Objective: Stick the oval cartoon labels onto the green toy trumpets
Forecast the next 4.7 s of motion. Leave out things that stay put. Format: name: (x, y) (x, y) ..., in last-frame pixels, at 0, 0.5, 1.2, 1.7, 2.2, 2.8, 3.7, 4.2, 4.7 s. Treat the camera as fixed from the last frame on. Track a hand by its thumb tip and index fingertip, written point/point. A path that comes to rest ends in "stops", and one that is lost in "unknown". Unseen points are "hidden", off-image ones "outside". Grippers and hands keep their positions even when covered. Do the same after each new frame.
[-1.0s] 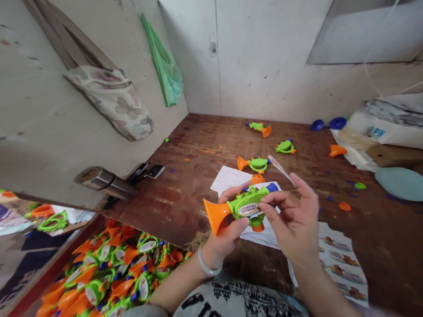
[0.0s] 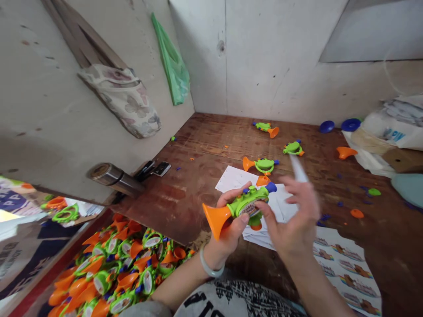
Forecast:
green toy trumpet with orange bell: (242, 207) (273, 197) (256, 200) (255, 203) (253, 202) (224, 200) (198, 191) stops
sheet of oval cartoon labels: (346, 269) (346, 269) (346, 269) (346, 269) (346, 269) (346, 269) (320, 255) (330, 262) (335, 266)
blank white label backing sheet: hidden hidden hidden hidden hidden (256, 208) (232, 214) (256, 205) (261, 203)
oval cartoon label: (298, 169) (317, 177) (260, 211) (256, 211) (255, 210) (231, 202) (199, 192) stops
left hand: (246, 215)/(238, 194) (261, 223)/(250, 193) (257, 224)/(247, 190) (258, 227)/(250, 194) (253, 218)/(247, 196) (224, 208)/(222, 193) (229, 227)/(232, 211) (259, 230)/(268, 213) (273, 229)/(274, 212)
right hand: (263, 196)/(282, 183) (259, 208)/(268, 195) (269, 204)/(269, 202) (265, 204)/(265, 203) (263, 204)/(263, 203) (295, 195)/(315, 179) (324, 281)/(307, 247) (334, 280)/(313, 253) (349, 278)/(327, 264)

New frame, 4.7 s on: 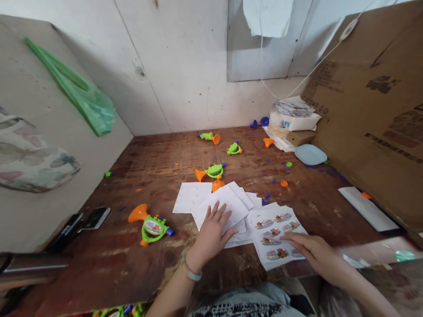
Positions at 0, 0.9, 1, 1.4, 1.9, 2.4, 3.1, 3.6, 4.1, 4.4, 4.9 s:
green toy trumpet with orange bell: (213, 171) (213, 171) (213, 171) (213, 171) (213, 171) (213, 171) (213, 171) (213, 171) (213, 171) (207, 170) (169, 229)
sheet of oval cartoon labels: (278, 236) (231, 214) (230, 214) (226, 213) (224, 235) (202, 225) (194, 237) (216, 225) (217, 224) (204, 263) (204, 263)
oval cartoon label: hidden hidden hidden hidden hidden (222, 268) (214, 211) (211, 190) (206, 162) (204, 152) (166, 198)
oval cartoon label: hidden hidden hidden hidden hidden hidden hidden (223, 165) (208, 150) (210, 140) (189, 155)
left hand: (235, 229)/(232, 213) (217, 219)/(219, 209) (220, 222)/(220, 208) (215, 224)/(216, 218) (219, 224)/(221, 228) (190, 211)/(195, 215) (201, 219)/(205, 222) (211, 215)/(213, 208) (224, 232)/(223, 221) (205, 220)/(202, 208) (169, 233)/(161, 209)
right hand: (291, 239)/(278, 237) (265, 221)/(257, 204) (257, 223)/(252, 204) (255, 215)/(249, 211) (236, 221)/(232, 209) (233, 254)/(224, 265) (222, 219)/(215, 210) (224, 195)/(218, 186) (214, 175)/(206, 153) (210, 171)/(208, 146) (186, 213)/(191, 174)

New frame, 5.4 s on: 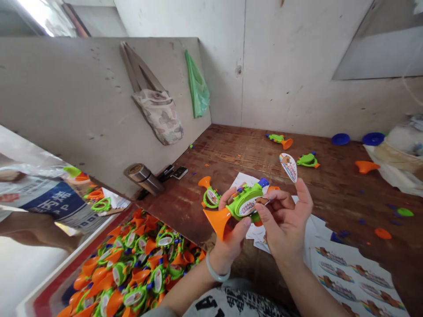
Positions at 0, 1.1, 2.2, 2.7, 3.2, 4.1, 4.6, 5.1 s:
green toy trumpet with orange bell: (240, 204) (237, 204) (276, 202) (258, 204) (268, 207) (269, 206) (210, 186) (194, 197)
sheet of oval cartoon labels: (262, 240) (262, 240) (262, 240) (262, 240) (262, 240) (262, 240) (262, 240) (273, 224)
oval cartoon label: (249, 207) (246, 206) (267, 205) hidden hidden hidden hidden hidden
oval cartoon label: (289, 167) (294, 165) hidden (266, 198) (270, 215) (269, 213) (212, 186) (204, 192)
left hand: (249, 219)/(234, 192) (241, 212)/(230, 194) (264, 217)/(258, 209) (255, 214)/(246, 191) (267, 231)/(257, 198) (265, 221)/(257, 198) (210, 197)/(200, 183) (202, 210)/(199, 196)
right hand: (258, 205)/(298, 180) (259, 203)/(299, 183) (267, 200)/(299, 184) (278, 221)/(282, 209) (283, 206)/(287, 207) (278, 205)/(282, 206) (302, 198)/(304, 191) (281, 229)/(282, 213)

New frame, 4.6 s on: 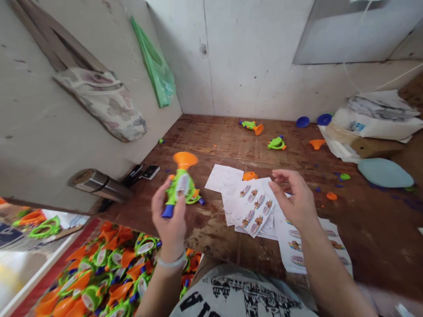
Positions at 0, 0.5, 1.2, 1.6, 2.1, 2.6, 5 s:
green toy trumpet with orange bell: (180, 185) (167, 198) stops
sheet of oval cartoon labels: (252, 206) (250, 208) (250, 197) (246, 199) (239, 194) (240, 189) hidden
oval cartoon label: (183, 184) (176, 192) (169, 201) stops
left hand: (182, 196)/(168, 183) (179, 210)/(174, 196) (239, 208)/(219, 187) (245, 202)/(243, 194) (245, 203)/(241, 195) (232, 190)/(231, 183) unknown
right hand: (272, 181)/(273, 173) (257, 211)/(258, 196) (266, 194)/(269, 184) (268, 195)/(273, 183) (254, 203)/(253, 204) (264, 217)/(270, 202) (274, 235)/(351, 213)

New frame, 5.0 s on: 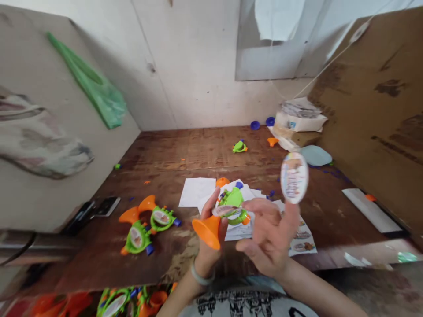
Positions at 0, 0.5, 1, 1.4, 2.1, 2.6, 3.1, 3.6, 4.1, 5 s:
green toy trumpet with orange bell: hidden (225, 211) (223, 208) (219, 207) (219, 210) (232, 191) (227, 204) (227, 205) (227, 205) (149, 220)
oval cartoon label: (227, 210) (231, 210) (228, 208) (224, 209) (225, 209) (232, 193) hidden hidden hidden hidden
oval cartoon label: (294, 178) (273, 166) (271, 165) (268, 167) (262, 159) (277, 155) (231, 203) (231, 208) (229, 209) hidden
right hand: (241, 241)/(286, 202) (242, 207)/(273, 181) (238, 206)/(269, 180) (235, 205)/(265, 181) (234, 197)/(260, 172) (241, 188)/(266, 167) (237, 206)/(238, 200) (237, 200)/(241, 200) (234, 200)/(238, 201) (241, 161)/(242, 157)

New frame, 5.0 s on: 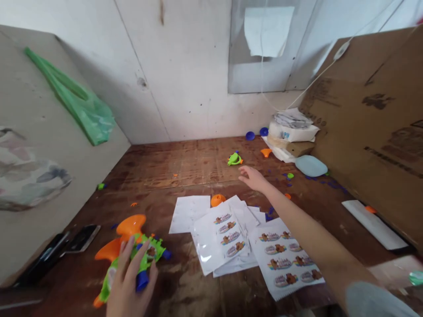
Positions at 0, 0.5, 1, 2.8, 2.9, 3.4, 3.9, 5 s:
green toy trumpet with orange bell: (137, 249) (143, 250) (149, 250) stops
green toy trumpet body with blue mouthpiece: (235, 159) (235, 159) (229, 168) (201, 305) (195, 275) (194, 241) (191, 240) (188, 231)
orange plastic trumpet bell: (266, 152) hidden hidden (236, 294) (230, 278) (230, 276) (180, 292) (173, 260)
sheet of oval cartoon labels: (219, 236) (219, 236) (219, 236) (219, 236) (219, 236) (219, 236) (224, 236) (228, 233)
right hand: (239, 176)/(239, 170) (247, 154)/(247, 151) (231, 176)/(231, 173) (226, 246)/(224, 249) (225, 245)/(221, 245) (250, 235)/(233, 217) (226, 231)/(225, 209) (233, 221)/(226, 202)

